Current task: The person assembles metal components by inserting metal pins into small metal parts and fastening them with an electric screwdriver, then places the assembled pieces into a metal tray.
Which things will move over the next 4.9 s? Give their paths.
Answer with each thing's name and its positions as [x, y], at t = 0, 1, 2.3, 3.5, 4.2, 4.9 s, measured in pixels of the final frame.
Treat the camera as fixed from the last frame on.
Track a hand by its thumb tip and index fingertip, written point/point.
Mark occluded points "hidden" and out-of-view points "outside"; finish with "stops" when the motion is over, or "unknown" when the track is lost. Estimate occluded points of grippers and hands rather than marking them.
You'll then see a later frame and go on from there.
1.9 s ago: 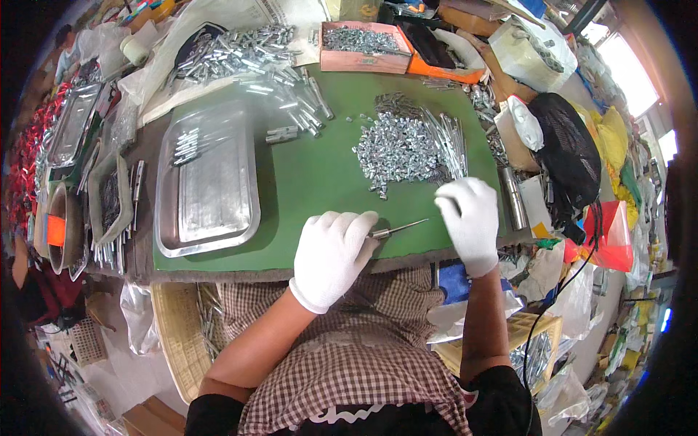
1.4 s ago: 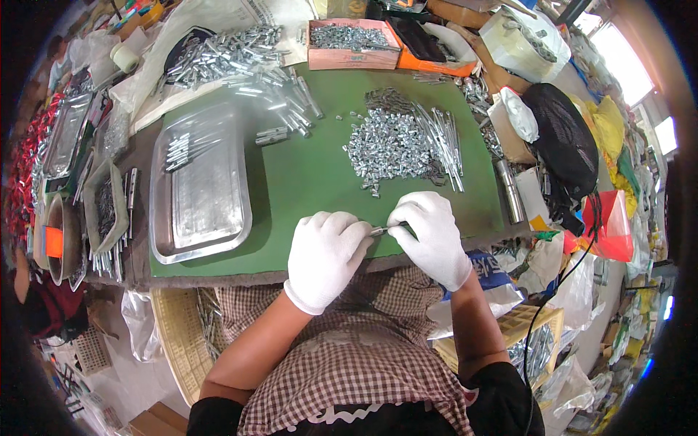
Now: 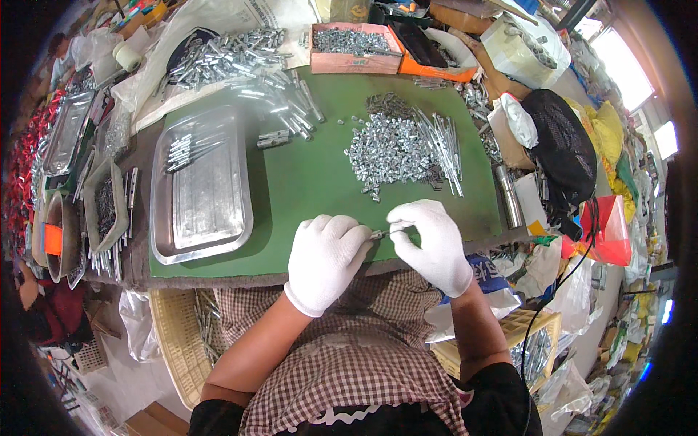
cylindrical steel hammer tool: [508, 196] [483, 202] [515, 196] stops
metal barrel with thin pin: [377, 235] [376, 235] [193, 156] [184, 168] stops
left hand: [364, 245]/[366, 237] [364, 244]/[365, 235] [189, 159]/[188, 152] [371, 248]/[378, 238] stops
right hand: [398, 231]/[395, 216] [475, 220]/[494, 187] [457, 178]/[468, 180] [413, 240]/[401, 231] [411, 242]/[408, 236] [442, 192]/[443, 192]

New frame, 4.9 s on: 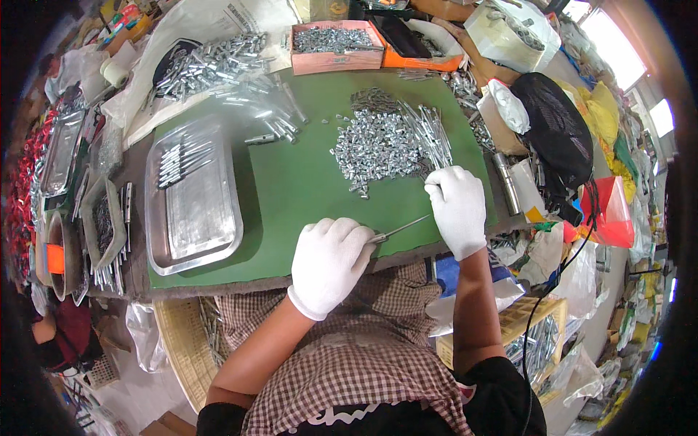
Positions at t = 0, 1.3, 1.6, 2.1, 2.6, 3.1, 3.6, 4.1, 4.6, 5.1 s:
cylindrical steel hammer tool: [507, 183] [507, 182] [402, 248] [496, 185] [503, 182] stops
metal barrel with thin pin: [378, 239] [381, 239] [373, 239] [384, 238] [346, 270] [178, 205] [180, 189] [172, 189] stops
metal barrel with thin pin: [260, 140] [260, 140] [260, 140] [260, 140] [260, 140] [260, 140] [260, 140] [294, 168] [334, 200] [374, 234]
left hand: [366, 247]/[367, 240] [369, 248]/[368, 239] [366, 247]/[366, 238] [372, 245]/[377, 231] [336, 276]/[342, 263] [172, 200]/[170, 193] [175, 189]/[171, 177] [265, 141]/[270, 136] [307, 193]/[310, 184] [360, 244]/[363, 234]
right hand: [432, 184]/[433, 185] [501, 194]/[510, 167] [405, 274]/[409, 231] [493, 195]/[506, 173] [447, 146]/[452, 148] [443, 256]/[447, 257] [445, 319]/[441, 311] [456, 177]/[463, 175] [468, 199]/[469, 192] [407, 235]/[396, 227]

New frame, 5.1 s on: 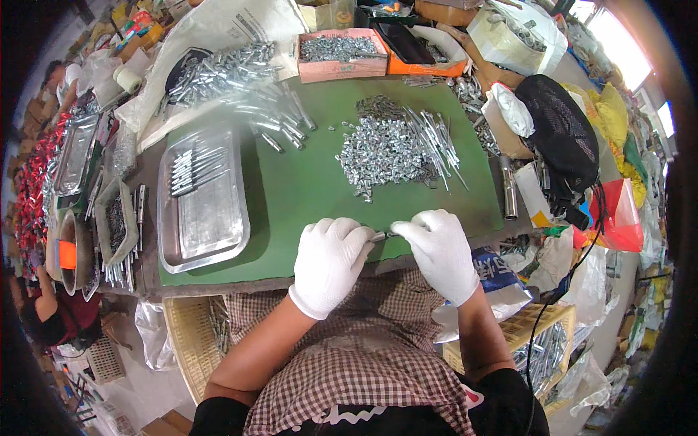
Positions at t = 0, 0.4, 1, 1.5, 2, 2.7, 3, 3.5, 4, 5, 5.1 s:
cylindrical steel hammer tool: [509, 187] [509, 187] [509, 187] [509, 187] [509, 187] [473, 201] [501, 171] [508, 186] stops
metal barrel with thin pin: [377, 237] [379, 236] [377, 236] [375, 235] [375, 236] [377, 237] [381, 238] [193, 196] [190, 197] [183, 198] [183, 198]
left hand: [365, 247]/[368, 237] [367, 247]/[373, 235] [365, 247]/[371, 238] [366, 249]/[369, 237] [365, 247]/[369, 236] [368, 247]/[372, 231] [374, 246]/[379, 233] [195, 199]/[191, 190] [235, 166]/[242, 150] [352, 247]/[355, 239] [357, 249]/[360, 239]
right hand: [412, 239]/[401, 231] [404, 237]/[400, 231] [436, 195]/[435, 190] [390, 233]/[382, 221] [454, 212]/[458, 186] [466, 220]/[486, 187] [479, 180]/[486, 171] [473, 179]/[477, 178] [476, 213]/[470, 202] [417, 234]/[414, 228] [416, 235]/[412, 230]

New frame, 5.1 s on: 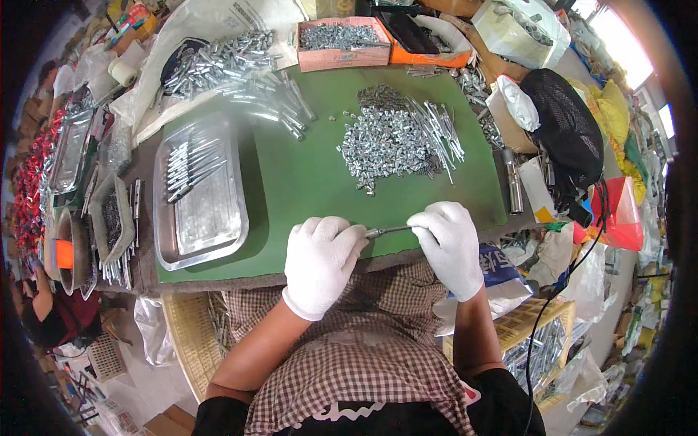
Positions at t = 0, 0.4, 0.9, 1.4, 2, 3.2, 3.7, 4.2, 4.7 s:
cylindrical steel hammer tool: [514, 182] [514, 182] [514, 182] [514, 182] [514, 182] [460, 193] [417, 237] [520, 190] [520, 190]
metal barrel with thin pin: [372, 233] [373, 234] [374, 235] [373, 233] [363, 237] [375, 229] [373, 233] [375, 231] [312, 210]
left hand: [359, 243]/[362, 233] [359, 245]/[364, 232] [362, 246]/[366, 234] [360, 245]/[364, 233] [359, 247]/[358, 237] [363, 240]/[364, 227] [362, 241]/[362, 230] [369, 241]/[370, 226] [304, 221]/[303, 214]
right hand: [419, 229]/[415, 224] [412, 227]/[409, 223] [439, 175]/[440, 172] [388, 231]/[380, 222] [368, 240]/[370, 235] [454, 222]/[476, 178] [415, 261]/[427, 214] [464, 145]/[474, 139] [475, 133]/[481, 136]

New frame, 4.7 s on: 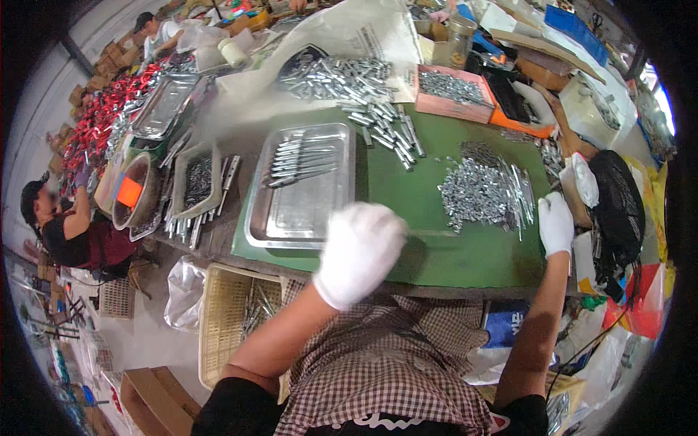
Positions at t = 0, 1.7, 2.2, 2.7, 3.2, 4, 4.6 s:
metal barrel with thin pin: [406, 232] hidden hidden hidden [413, 258] [406, 247] [403, 255]
small red and white packet: hidden hidden hidden hidden hidden [511, 265] [577, 176]
left hand: [396, 239]/[398, 233] [428, 236]/[417, 234] [425, 228]/[416, 221] [434, 237]/[426, 234] [402, 262]/[406, 257] [395, 254]/[398, 249] [395, 257]/[396, 251]
right hand: [544, 200]/[547, 204] [470, 237]/[471, 231] [466, 224]/[466, 215] unknown

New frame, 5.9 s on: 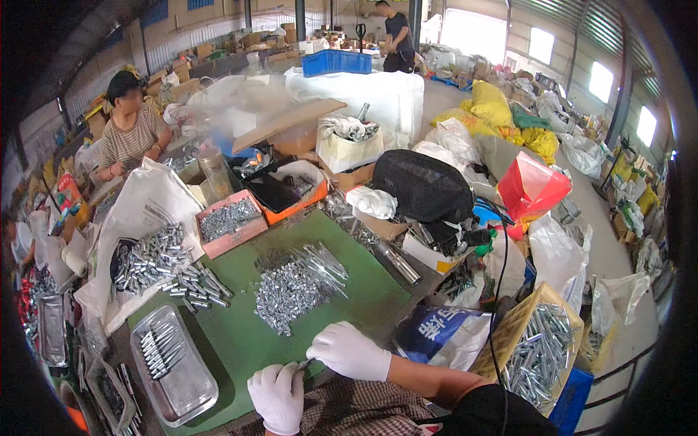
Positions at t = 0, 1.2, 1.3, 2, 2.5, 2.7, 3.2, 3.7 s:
right hand: [320, 359]/[314, 356] [332, 321]/[328, 317] [337, 309]/[333, 304] [310, 365]/[300, 361] [307, 362]/[297, 355] [309, 362]/[300, 355] [303, 361]/[292, 356] [301, 367]/[292, 357]

